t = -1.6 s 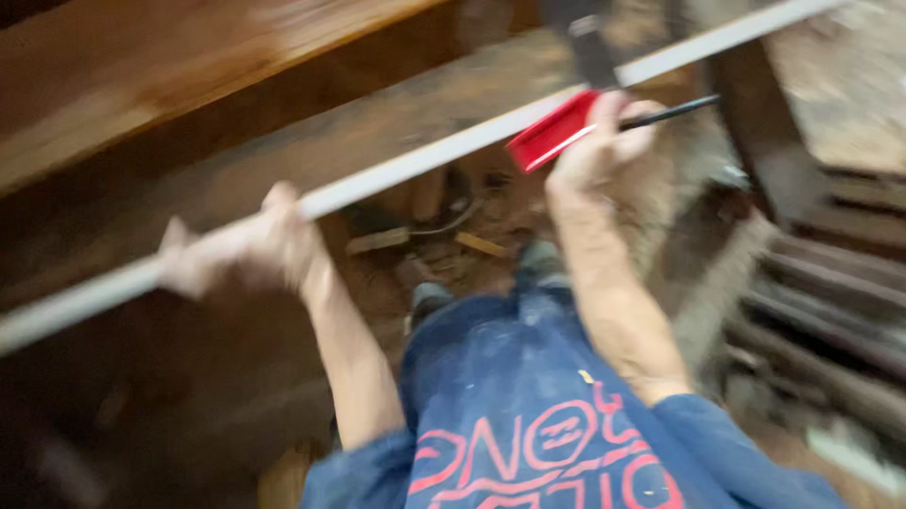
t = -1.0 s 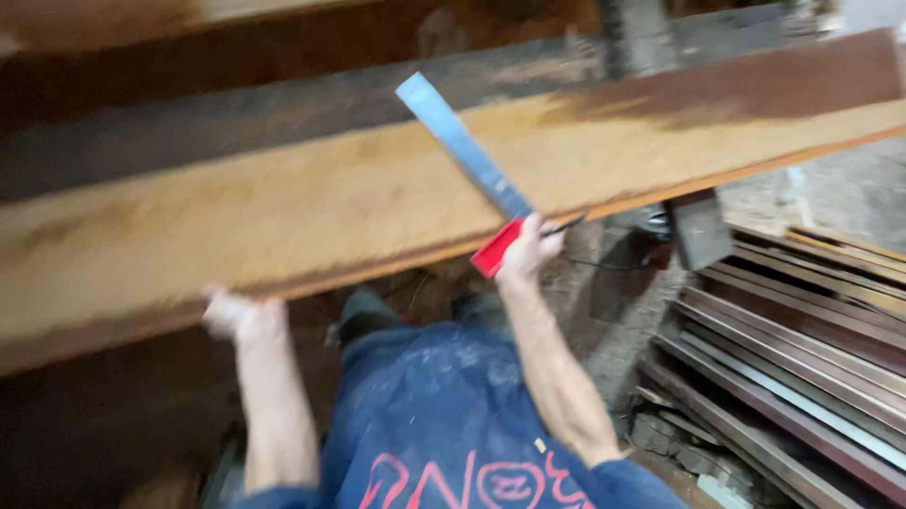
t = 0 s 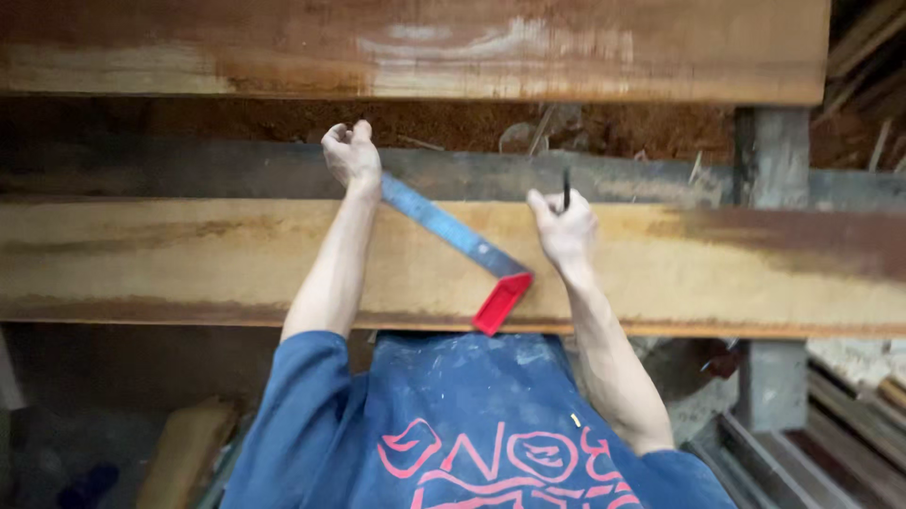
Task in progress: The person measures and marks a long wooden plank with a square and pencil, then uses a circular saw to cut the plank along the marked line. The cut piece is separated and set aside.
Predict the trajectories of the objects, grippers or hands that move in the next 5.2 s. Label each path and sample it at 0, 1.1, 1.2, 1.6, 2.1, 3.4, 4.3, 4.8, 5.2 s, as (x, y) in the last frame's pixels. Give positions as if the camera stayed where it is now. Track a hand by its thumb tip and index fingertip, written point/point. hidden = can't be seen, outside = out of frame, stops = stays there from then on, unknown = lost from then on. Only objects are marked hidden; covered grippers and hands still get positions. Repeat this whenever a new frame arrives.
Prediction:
steel try square with red handle: (464, 245) (495, 239) (581, 239) (625, 216) (598, 284) (751, 230) (720, 315) (473, 259) (414, 260)
dark pencil: (566, 192) (515, 278) (575, 288) (615, 248) hidden hidden hidden hidden hidden
reddish plank with white streaks: (382, 49) (388, 84) (409, 82) (374, 147) (324, 161) (582, 293) (367, 334) (326, 359) (242, 321)
left hand: (362, 123)/(343, 129) (341, 89)/(341, 92) (332, 83)/(331, 86) (299, 141)/(296, 142) (274, 166)/(271, 183) (380, 265)/(342, 250) (354, 297)/(341, 321) (346, 292)/(340, 303) (259, 290)/(286, 288)
right hand: (536, 199)/(551, 209) (503, 287)/(523, 278) (532, 284)/(565, 283) (564, 207)/(604, 234) (557, 267)/(604, 282) (709, 260)/(719, 268) (713, 287)/(729, 294) (471, 312)/(508, 293) (435, 309)/(462, 303)

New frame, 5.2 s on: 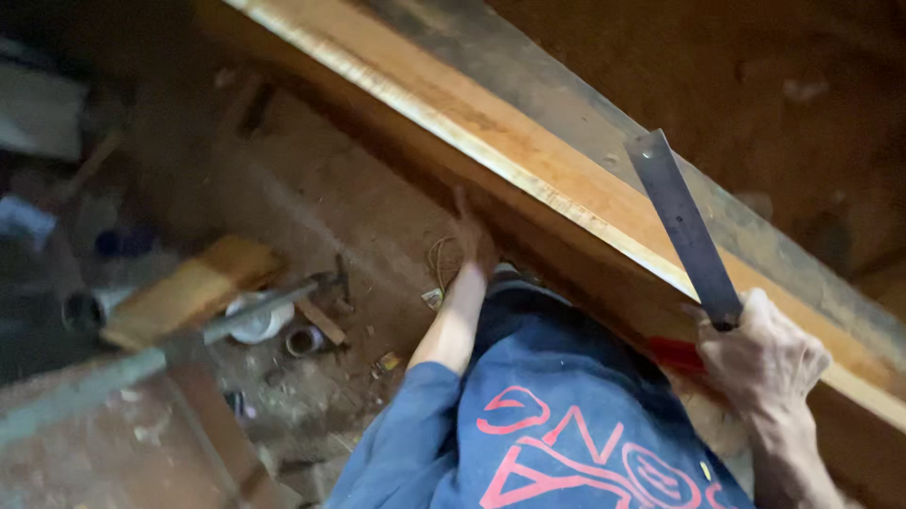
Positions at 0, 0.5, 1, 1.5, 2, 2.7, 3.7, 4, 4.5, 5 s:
steel try square with red handle: (694, 254) (672, 179) (797, 207) outside outside outside outside outside outside outside
reddish plank with white streaks: (545, 198) (696, 194) (865, 339) outside outside (859, 459) (787, 432) (747, 412) (709, 389) (595, 200)
left hand: (479, 190)/(483, 206) (502, 167)/(494, 170) (724, 202)/(716, 164) outside outside outside outside outside outside outside
right hand: (688, 307)/(730, 319) (702, 249)/(717, 245) (743, 260)/(782, 275) outside outside outside outside outside outside outside

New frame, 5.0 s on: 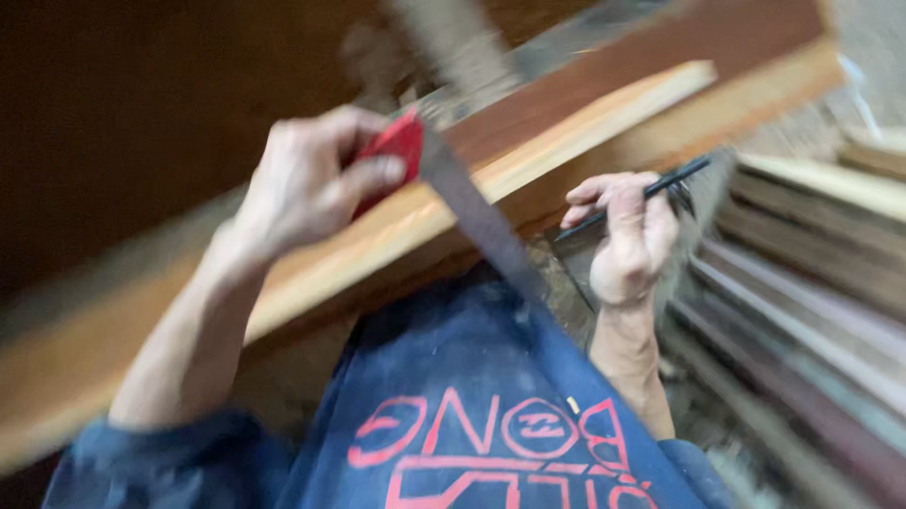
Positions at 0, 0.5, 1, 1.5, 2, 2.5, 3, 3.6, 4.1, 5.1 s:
steel try square with red handle: (450, 187) (306, 258) (152, 359) (92, 396) (98, 373) (35, 442) (16, 462) outside outside outside
dark pencil: (633, 199) (439, 337) (263, 419) (164, 442) (110, 450) (89, 498) outside (80, 465) (112, 482) (150, 484)
reddish plank with white streaks: (326, 276) (326, 276) (326, 276) (326, 276) (326, 276) (326, 276) (251, 381) (262, 396) (315, 395) (296, 400)
left hand: (403, 165)/(393, 131) (254, 224)/(262, 198) (100, 330)/(114, 311) (30, 377)/(49, 358) (46, 370)/(66, 353) outside/(13, 399) outside/(22, 438) outside outside outside/(21, 479)
right hand: (637, 190)/(606, 197) (414, 336)/(415, 341) (241, 415)/(252, 419) (143, 437)/(160, 440) (88, 462)/(108, 459) (83, 504)/(96, 478) outside (78, 430)/(77, 462) (108, 453)/(114, 480) (149, 457)/(149, 483)

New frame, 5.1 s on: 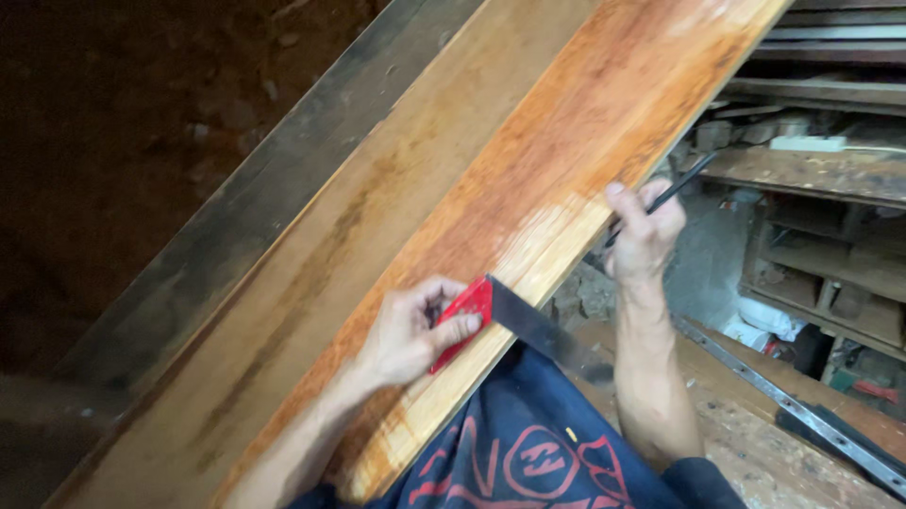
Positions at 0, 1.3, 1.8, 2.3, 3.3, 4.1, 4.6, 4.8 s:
steel try square with red handle: (518, 318) (612, 151) (545, 207) (556, 261) (567, 259) (667, 41) (676, 103) (706, 105)
dark pencil: (665, 195) (665, 187) (599, 213) (589, 259) (591, 265) (713, 27) (729, 85) (822, 115)
reddish plank with white streaks: (566, 177) (446, 267) (434, 292) (474, 261) (476, 195) (649, 32) (663, 37) (666, 38)
left hand: (478, 324)/(473, 302) (402, 415)/(384, 356) (347, 488)/(344, 472) (396, 445)/(383, 425) (375, 430)/(361, 407) (594, 125)/(565, 82) (687, 108)/(654, 110) (702, 106)/(666, 105)
right hand: (619, 190)/(643, 209) (623, 178)/(640, 188) (572, 212)/(583, 215) (582, 252)/(565, 262) (584, 263)/(573, 272) (681, 47)/(692, 76) (698, 93)/(708, 115) (839, 100)/(779, 120)

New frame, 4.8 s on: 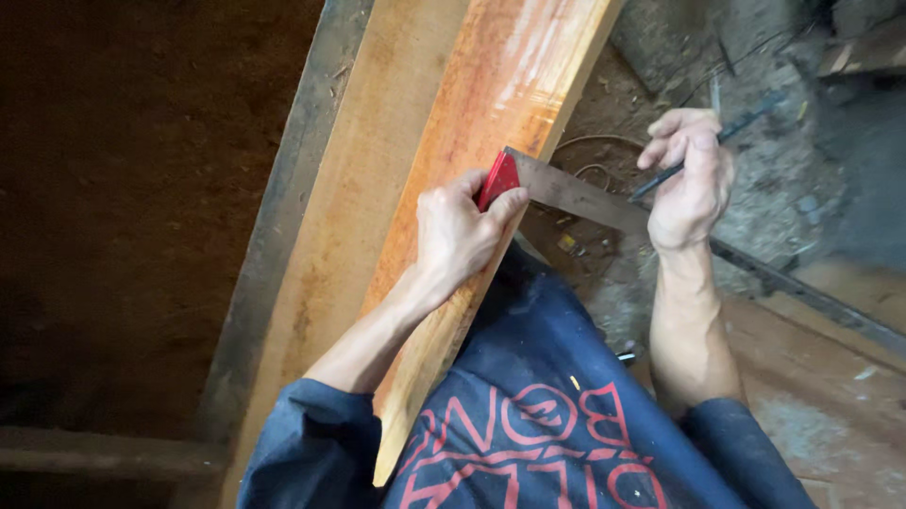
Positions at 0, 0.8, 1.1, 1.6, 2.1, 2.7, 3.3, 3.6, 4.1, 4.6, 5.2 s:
steel try square with red handle: (538, 184) (525, 172) (525, 170) (514, 211) (415, 184) (347, 394) outside outside outside outside outside
dark pencil: (704, 147) (624, 188) (618, 180) (578, 201) (485, 160) (378, 371) outside outside outside outside outside
reddish plank with white streaks: (503, 106) (520, 101) (523, 99) (504, 116) (413, 281) (320, 398) outside outside outside outside outside
left hand: (522, 194)/(499, 194) (522, 187)/(492, 192) (524, 185)/(496, 183) (512, 221)/(484, 217) (404, 382)/(379, 360) (286, 470)/(266, 469) outside outside outside outside outside
right hand: (707, 133)/(662, 158) (620, 183)/(607, 169) (609, 176)/(596, 164) (553, 205)/(567, 186) (439, 183)/(473, 182) (372, 383)/(393, 377) outside outside outside outside outside

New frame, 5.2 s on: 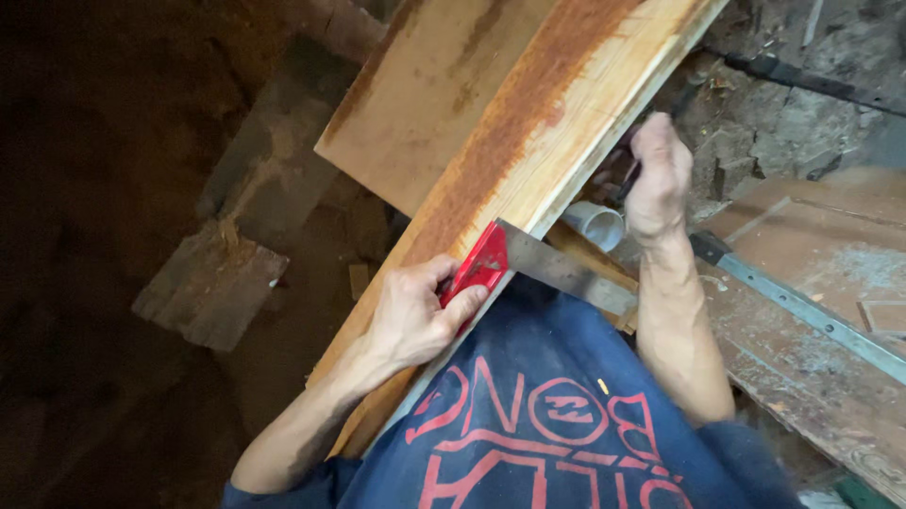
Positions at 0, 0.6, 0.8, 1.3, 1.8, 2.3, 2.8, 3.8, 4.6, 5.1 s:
steel try square with red handle: (528, 257) (589, 145) (585, 144) (572, 143) (579, 149) (721, 21) outside (619, 55) (568, 13) hidden
dark pencil: (633, 173) (740, 184) (711, 173) (683, 165) (732, 167) (680, 63) outside outside (577, 30) outside
reddish plank with white streaks: (566, 106) (657, 28) (663, 18) outside outside outside (679, 12) (464, 91) (438, 144) (435, 152)
left hand: (480, 291)/(468, 281) (557, 182)/(535, 170) (555, 181)/(531, 171) (544, 175)/(519, 167) (529, 164)/(509, 154) (439, 240)/(455, 161) (500, 282)/(520, 218) (344, 258)/(360, 274) (310, 327)/(311, 309) (392, 232)/(392, 227)
right hand: (667, 122)/(620, 122) (762, 181)/(717, 178) (710, 165)/(691, 153) (688, 154)/(670, 145) (712, 145)/(693, 146) (652, 52)/(661, 24) (707, 8)/(719, 24) outside (574, 49)/(582, 49) (593, 9)/(602, 16)

